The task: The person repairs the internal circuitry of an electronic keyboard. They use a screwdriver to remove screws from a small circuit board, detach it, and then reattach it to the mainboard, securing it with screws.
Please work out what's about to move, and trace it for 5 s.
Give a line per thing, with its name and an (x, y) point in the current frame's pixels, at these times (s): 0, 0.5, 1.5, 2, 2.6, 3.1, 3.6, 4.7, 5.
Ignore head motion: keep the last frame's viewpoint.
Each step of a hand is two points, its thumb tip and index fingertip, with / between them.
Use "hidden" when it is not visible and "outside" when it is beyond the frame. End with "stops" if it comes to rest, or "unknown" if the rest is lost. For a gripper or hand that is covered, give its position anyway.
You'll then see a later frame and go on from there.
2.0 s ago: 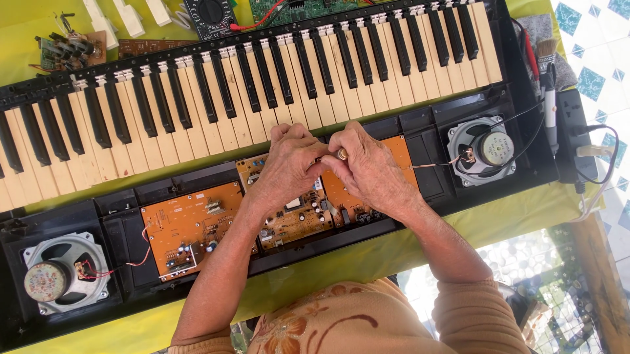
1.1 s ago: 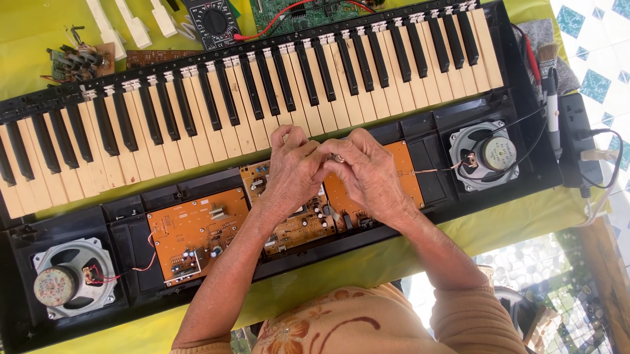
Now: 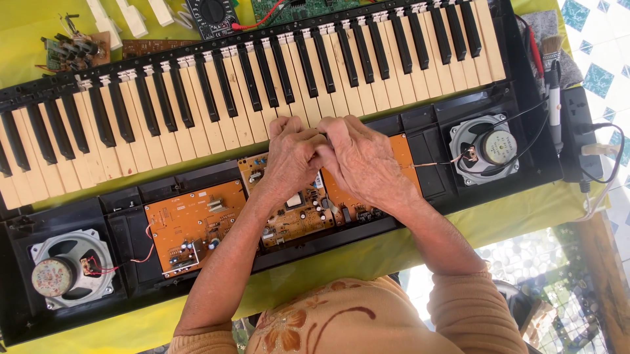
clear-handled tester screwdriver with brass cap: (323, 144) (322, 141) (328, 153) (353, 161) (363, 183) (364, 182) hidden hidden hidden
left hand: (324, 156)/(317, 158) (327, 157)/(319, 155) (314, 156)/(314, 159) (313, 160)/(317, 163) (352, 187)/(345, 189) (359, 186)/(349, 187) (350, 184)/(345, 185) (352, 183)/(346, 185) (349, 185)/(338, 186)
right hand: (321, 145)/(321, 135) (321, 139)/(319, 125) (336, 132)/(332, 127) (361, 154)/(356, 148) (374, 177)/(369, 174) (354, 187)/(364, 174) (349, 177)/(351, 173) (346, 174)/(349, 165) (340, 183)/(334, 173)

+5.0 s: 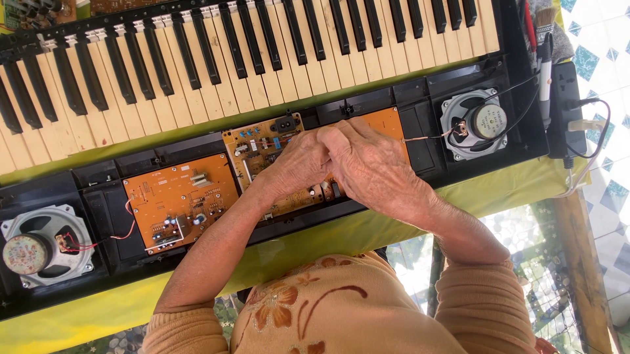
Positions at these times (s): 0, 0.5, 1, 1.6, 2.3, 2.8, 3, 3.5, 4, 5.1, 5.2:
clear-handled tester screwdriver with brass cap: hidden hidden (441, 137) (452, 118) (435, 110) (438, 83) (430, 82) (433, 85) (427, 78) (423, 88) (424, 87)
left hand: (340, 158)/(329, 159) (347, 162)/(340, 160) (336, 124)/(336, 125) (374, 95)/(374, 98) (408, 108)/(402, 115) (404, 106)/(399, 106) (405, 108)/(402, 103) (411, 106)/(407, 103) (406, 99)/(409, 87) (405, 110)/(406, 96) (407, 110)/(407, 95)
right hand: (331, 152)/(325, 142) (327, 153)/(333, 149) (454, 134)/(466, 128) (460, 116)/(473, 106) (445, 109)/(452, 101) (425, 80)/(445, 72) (417, 76)/(431, 70) (424, 79)/(433, 73) (419, 74)/(446, 61) (427, 76)/(431, 62) (427, 74)/(431, 61)

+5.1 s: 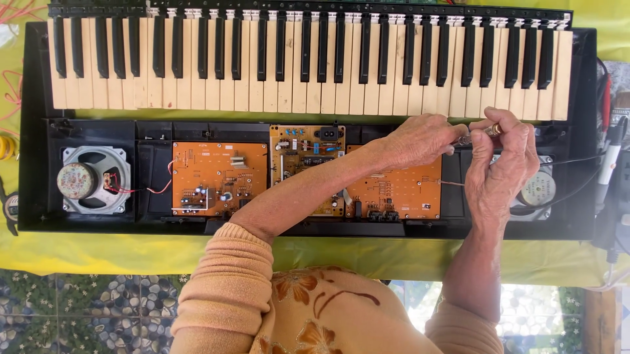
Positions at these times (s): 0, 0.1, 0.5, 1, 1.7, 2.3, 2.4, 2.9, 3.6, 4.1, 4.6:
clear-handled tester screwdriver with brass cap: (474, 136) (476, 135) (477, 138) (475, 136) (465, 139) (455, 142) (453, 143) (479, 148) (489, 163) (461, 181) (457, 181)
left hand: (450, 152)/(455, 138) (452, 153)/(457, 138) (451, 154)/(449, 142) (453, 153)/(459, 141) (458, 156)/(448, 144) (444, 141)/(442, 145) (443, 139)/(441, 146) (446, 148)/(450, 142) (392, 128)/(394, 135) (443, 190)/(445, 183) (439, 186)/(430, 181)
right hand: (482, 125)/(490, 113) (483, 123)/(491, 112) (476, 123)/(491, 127) (473, 127)/(482, 127) (477, 108)/(500, 121) (476, 141)/(469, 125) (473, 140)/(468, 128) (504, 135)/(509, 129) (511, 155)/(519, 152) (464, 174)/(471, 170) (462, 173)/(468, 170)

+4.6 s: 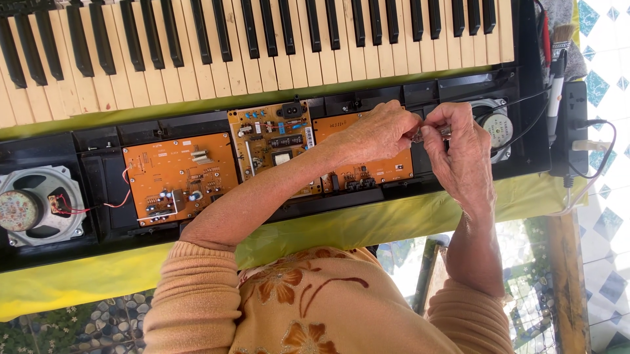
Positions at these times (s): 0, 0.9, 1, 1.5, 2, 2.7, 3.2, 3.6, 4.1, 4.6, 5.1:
clear-handled tester screwdriver with brass cap: (426, 135) (424, 137) (421, 136) (415, 135) (412, 132) (408, 134) (408, 136) (408, 135) (414, 136) (442, 135) (451, 134)
left hand: (410, 144)/(401, 141) (413, 146)/(402, 140) (412, 142)/(400, 138) (414, 150)/(399, 139) (406, 152)/(394, 141) (404, 151)/(387, 142) (398, 147)/(387, 144) (399, 139)/(391, 145) (389, 137)/(387, 147) (395, 136)/(387, 148) (353, 90)/(344, 98)
right hand: (430, 125)/(435, 122) (427, 126)/(438, 121) (427, 125)/(442, 120) (425, 114)/(438, 121) (415, 118)/(421, 113) (412, 119)/(414, 111) (421, 125)/(414, 111) (416, 125)/(420, 111) (428, 131)/(421, 116) (451, 117)/(461, 112) (468, 118)/(479, 114)

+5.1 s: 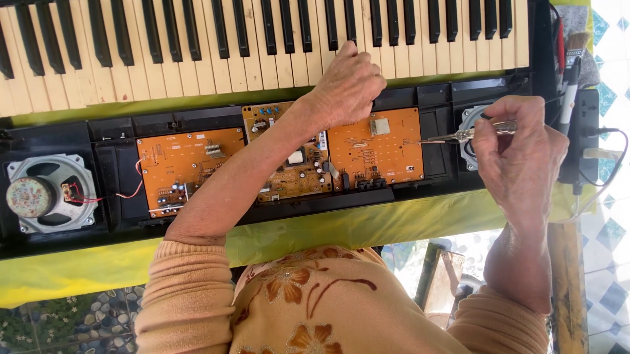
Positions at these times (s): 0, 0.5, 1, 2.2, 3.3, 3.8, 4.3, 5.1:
clear-handled tester screwdriver with brass cap: (468, 135) (442, 165) (432, 168) (448, 162) (448, 165) (461, 164) (463, 161) (455, 154)
left hand: (367, 89)/(358, 96) (398, 148)/(422, 146) (421, 176)/(421, 171) (439, 168)/(435, 170) (441, 174)/(433, 171) (446, 181)/(433, 172) (445, 187)/(432, 172) (429, 180)/(415, 172)
right hand: (485, 120)/(497, 115) (452, 152)/(463, 145) (432, 161)/(440, 155) (449, 158)/(457, 153) (473, 154)/(451, 151) (507, 148)/(495, 147) (463, 139)/(471, 143) (463, 145)/(473, 129)

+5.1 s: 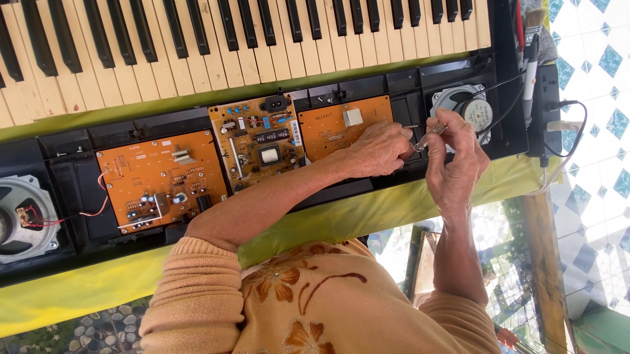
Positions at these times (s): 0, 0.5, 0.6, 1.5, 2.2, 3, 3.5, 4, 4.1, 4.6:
clear-handled tester screwdriver with brass cap: (426, 139) (453, 149) (448, 148) (444, 135) (354, 131) (339, 129) (343, 133) (451, 148) (447, 152) (444, 161)
left hand: (405, 166)/(391, 159) (401, 154)/(405, 160) (401, 160)/(405, 159) (423, 154)/(409, 156) (346, 151)/(338, 154) (338, 142)/(324, 149) (338, 146)/(330, 149) (406, 160)/(400, 157) (412, 156)/(394, 158) (413, 162)/(395, 160)
right hand: (433, 129)/(441, 112) (474, 142)/(487, 128) (462, 143)/(479, 129) (467, 145)/(488, 117) (395, 165)/(409, 165) (398, 163)/(406, 166) (404, 155)/(404, 147) (432, 148)/(436, 137) (432, 153)/(440, 143) (434, 161)/(443, 155)

